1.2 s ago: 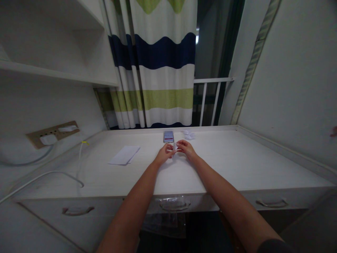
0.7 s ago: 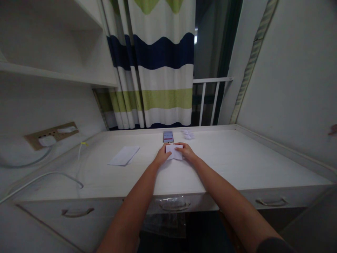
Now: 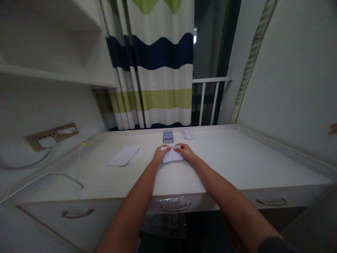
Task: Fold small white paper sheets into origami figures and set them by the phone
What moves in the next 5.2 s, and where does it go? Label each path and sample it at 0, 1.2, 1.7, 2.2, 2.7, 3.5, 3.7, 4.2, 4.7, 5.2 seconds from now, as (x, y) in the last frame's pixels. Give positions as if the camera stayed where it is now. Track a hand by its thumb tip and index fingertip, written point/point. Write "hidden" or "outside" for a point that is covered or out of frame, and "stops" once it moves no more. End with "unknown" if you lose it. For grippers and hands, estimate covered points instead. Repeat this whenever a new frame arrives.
left hand: (171, 148)/(170, 148) (167, 145)/(166, 147) (166, 145)/(166, 146) (166, 144)/(166, 146) (170, 145)/(169, 145) (172, 151)/(171, 146) (173, 151)/(171, 146) (173, 152)/(171, 146) stops
right hand: (174, 149)/(174, 149) (172, 148)/(168, 146) (174, 153)/(165, 150) (170, 151)/(165, 150) (171, 150)/(172, 147) (173, 148)/(173, 147) (173, 147)/(173, 147) (174, 146)/(174, 147) (175, 146)/(176, 147) (176, 145)/(177, 147)

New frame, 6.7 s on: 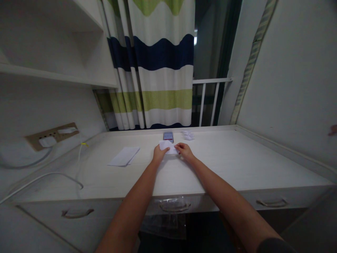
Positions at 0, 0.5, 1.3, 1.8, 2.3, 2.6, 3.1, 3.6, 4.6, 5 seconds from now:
white origami paper sheet: (168, 148) (168, 147) (168, 147) (172, 152) (174, 153) (175, 155) (174, 154) (175, 155) stops
left hand: (170, 149)/(167, 144) (169, 148)/(166, 144) (168, 148)/(165, 144) (174, 153)/(172, 148) (173, 150)/(173, 144) (173, 151)/(176, 147) (171, 146)/(175, 147) (175, 150)/(175, 152) (176, 153)/(175, 155) (176, 152)/(173, 156)

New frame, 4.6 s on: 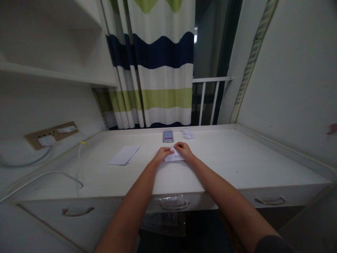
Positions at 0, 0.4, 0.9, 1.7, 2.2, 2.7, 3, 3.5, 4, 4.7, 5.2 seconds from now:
white origami paper sheet: (174, 156) (173, 156) (173, 156) (174, 156) (173, 156) (173, 156) (173, 156) (174, 154) (176, 151) (176, 153) (172, 148)

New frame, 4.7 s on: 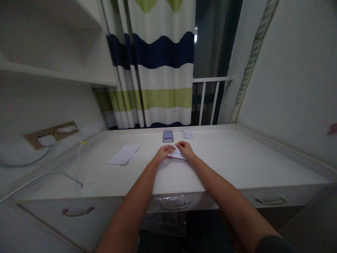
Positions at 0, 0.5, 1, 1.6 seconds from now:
white origami paper sheet: (176, 153) (173, 148) (171, 145) (171, 145)
left hand: (174, 151)/(175, 149) (173, 149)/(173, 147) (168, 145)/(169, 143) (169, 146)/(169, 144)
right hand: (176, 144)/(177, 147) (174, 145)/(173, 144) stops

